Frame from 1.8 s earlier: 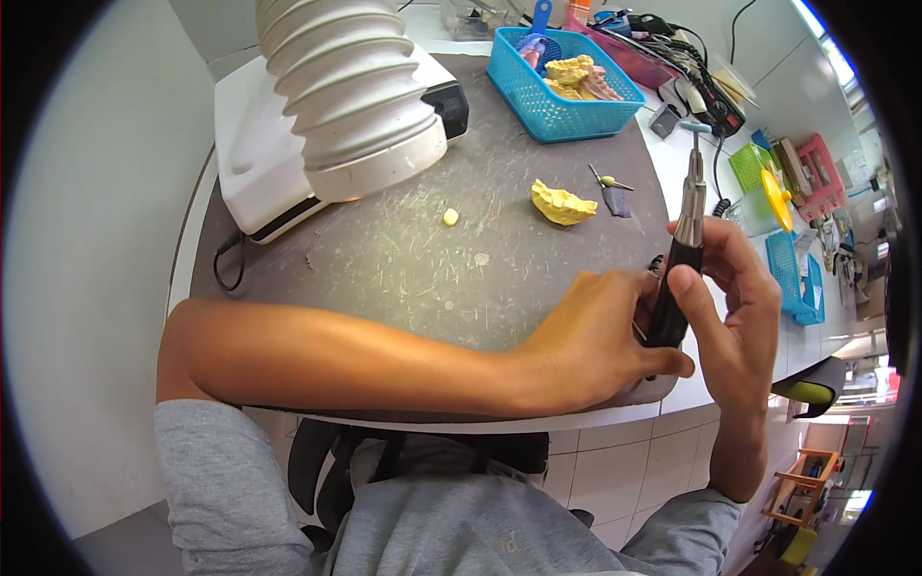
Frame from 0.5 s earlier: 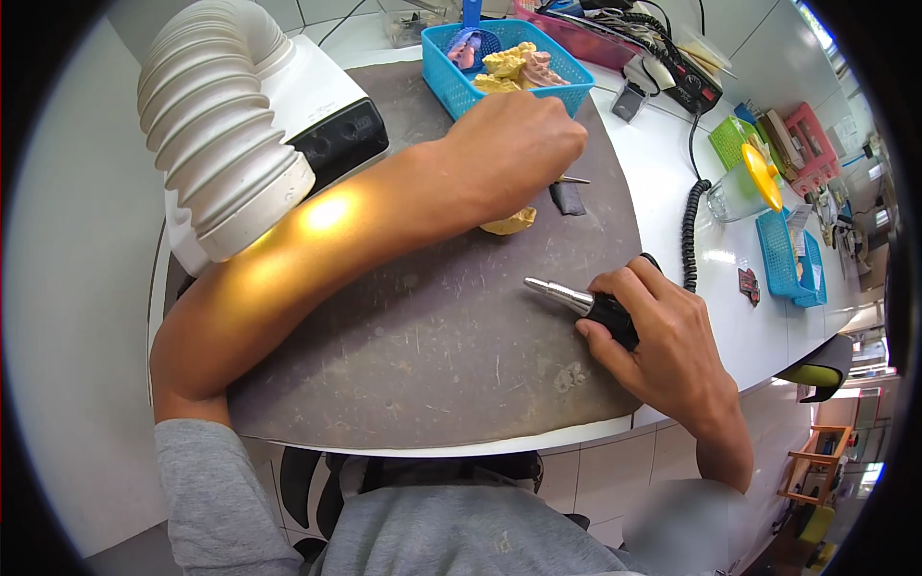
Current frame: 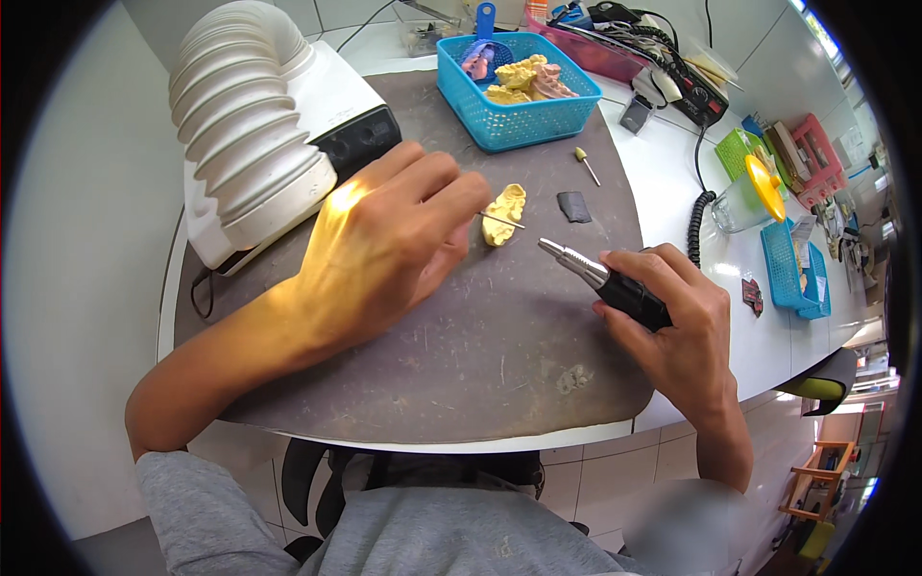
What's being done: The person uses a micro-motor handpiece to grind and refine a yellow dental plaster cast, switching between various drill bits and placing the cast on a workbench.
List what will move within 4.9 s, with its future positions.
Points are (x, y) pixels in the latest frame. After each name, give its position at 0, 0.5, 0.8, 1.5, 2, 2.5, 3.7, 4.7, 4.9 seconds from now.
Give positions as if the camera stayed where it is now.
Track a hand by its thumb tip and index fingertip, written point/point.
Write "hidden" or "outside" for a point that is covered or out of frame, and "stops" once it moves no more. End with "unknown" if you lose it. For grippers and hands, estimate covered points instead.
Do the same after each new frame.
black and silver micro-motor handpiece: (612, 285) (590, 293) (584, 299) (591, 278) (633, 318) (564, 347) (498, 302) (498, 316) (490, 315)
thin metal bur bit: (501, 220) (487, 250) (482, 262) (599, 401) (660, 482) (482, 463) hidden hidden hidden
left hand: (451, 210)/(468, 200) (439, 242)/(464, 226) (451, 263)/(469, 251) (583, 348)/(589, 304) (601, 304)/(630, 262) (471, 266)/(482, 213) (365, 271)/(380, 233) (377, 279)/(389, 242) (374, 272)/(386, 236)
right hand: (607, 308)/(608, 258) (589, 310)/(581, 255) (579, 316)/(565, 254) (567, 315)/(570, 225) (695, 420)/(664, 302) (513, 422)/(476, 435) (420, 302)/(428, 247) (418, 308)/(421, 251) (414, 308)/(419, 251)

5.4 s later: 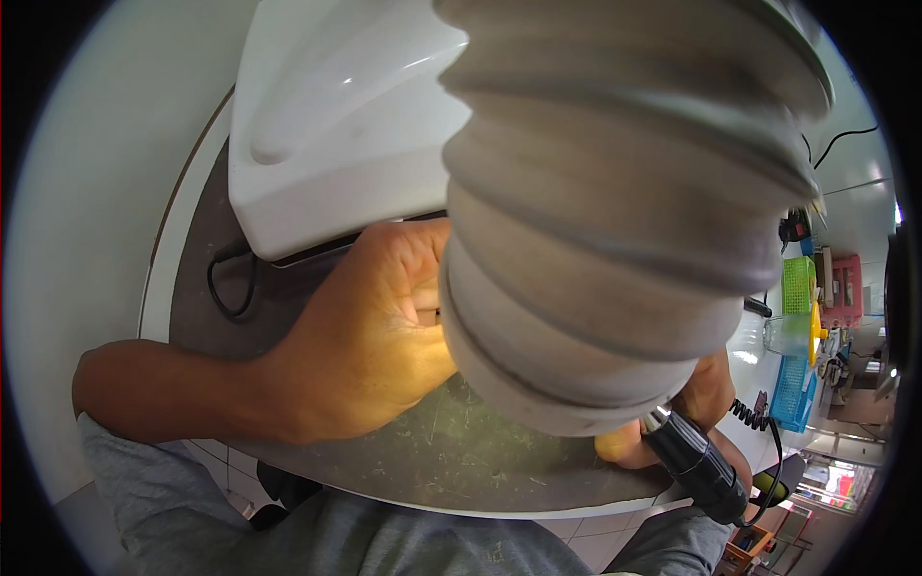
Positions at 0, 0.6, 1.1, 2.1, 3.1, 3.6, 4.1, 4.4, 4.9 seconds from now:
left hand: (523, 331)/(550, 279) (523, 338)/(551, 276) (512, 330)/(542, 276) (525, 332)/(554, 289) (524, 338)/(558, 294) stops

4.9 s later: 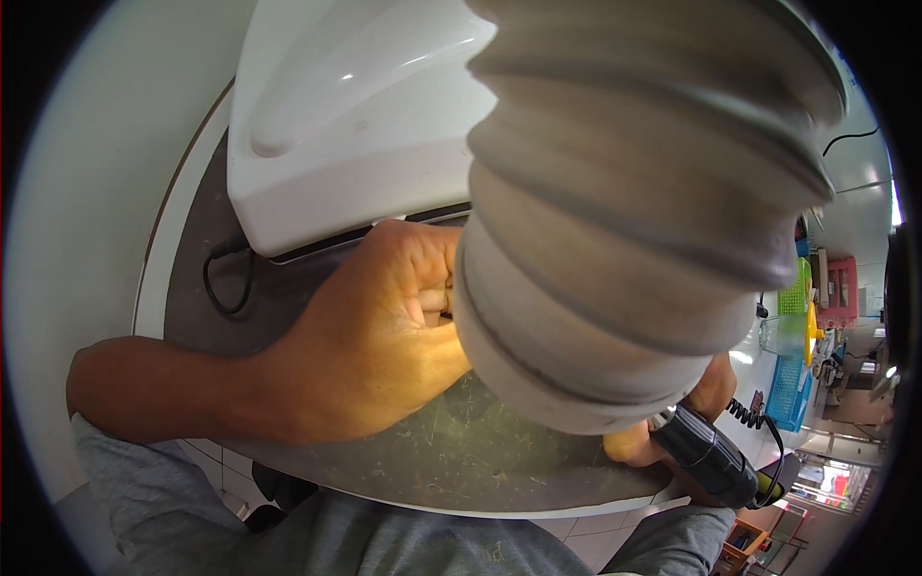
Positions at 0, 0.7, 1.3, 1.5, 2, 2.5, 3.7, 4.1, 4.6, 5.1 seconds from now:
black and silver micro-motor handpiece: (700, 452) (700, 456) (697, 456) (697, 459) (697, 456) (698, 458) (699, 448) (692, 451) (788, 413) (699, 336)
thin metal bur bit: hidden hidden hidden hidden hidden hidden hidden hidden (694, 447) (670, 447)
left hand: (526, 332)/(561, 296) (524, 336)/(561, 297) (524, 337)/(558, 295) (533, 339)/(568, 289) (530, 335)/(563, 285) (530, 334)/(556, 289) (519, 330)/(552, 289) (517, 336)/(552, 295) (456, 330)/(491, 317) (481, 301)/(545, 273)
right hand: (584, 407)/(621, 350) (579, 404)/(614, 350) (575, 404)/(609, 355) (577, 402)/(612, 352) (577, 405)/(615, 355) (574, 401)/(613, 353) (577, 399)/(611, 347) (579, 407)/(618, 350) (770, 388)/(742, 395) (680, 359)/(714, 305)

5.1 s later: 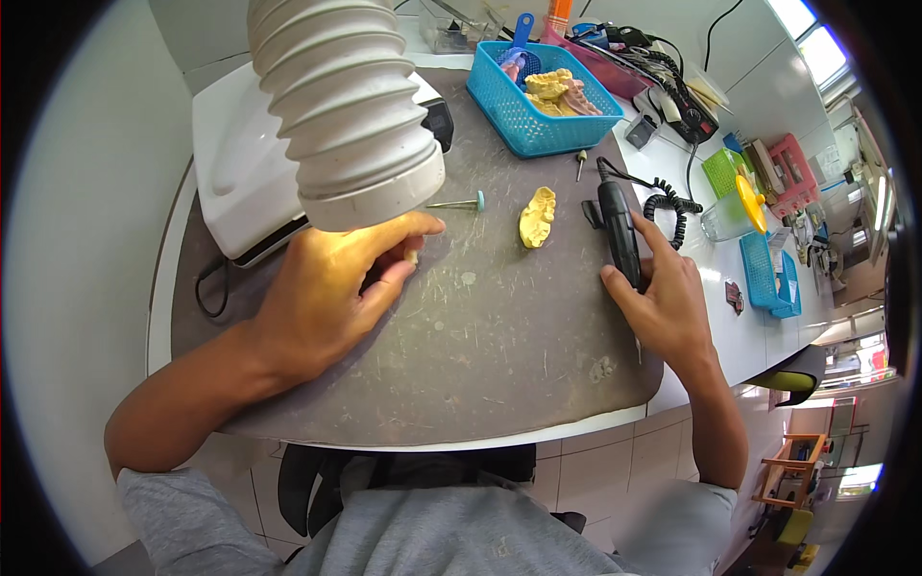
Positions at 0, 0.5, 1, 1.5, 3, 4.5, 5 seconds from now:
black and silver micro-motor handpiece: (622, 245) (602, 230) (591, 197) stops
yellow dental plaster cast: (537, 217) (537, 217) (537, 217) (538, 228) (517, 240) (514, 246) (511, 253)
small pale yellow dental crown: (412, 258) (412, 258) (446, 253) (481, 235) hidden hidden hidden
thin metal bur bit: (640, 354) (619, 342) (614, 339) hidden hidden hidden hidden
left hand: (396, 265)/(431, 226) (395, 267)/(424, 220) (437, 258)/(452, 240) (475, 238)/(473, 219) (488, 263)/(477, 221) (483, 264)/(474, 227) (486, 261)/(479, 236)
right hand: (612, 270)/(630, 215) (600, 240)/(622, 200) (559, 249)/(566, 175) (525, 268)/(511, 175) (504, 297)/(501, 185) (503, 309)/(500, 190) (501, 308)/(496, 200)

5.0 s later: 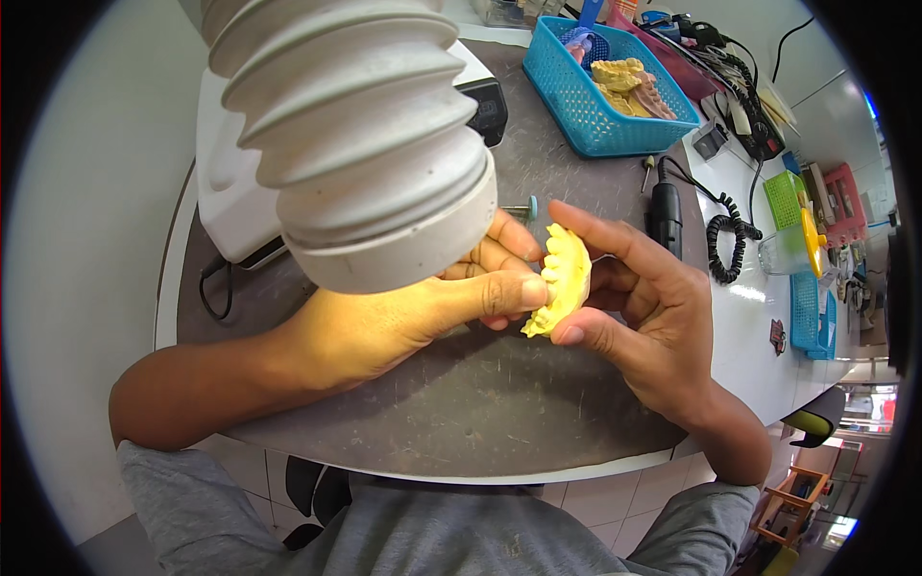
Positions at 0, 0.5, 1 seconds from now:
yellow dental plaster cast: (563, 281) (572, 299) (553, 315)
left hand: (533, 288)/(527, 252) (532, 300)/(527, 254) (523, 343)/(526, 287)
right hand: (543, 344)/(551, 207) (541, 339)/(590, 236) (561, 357)/(607, 316)

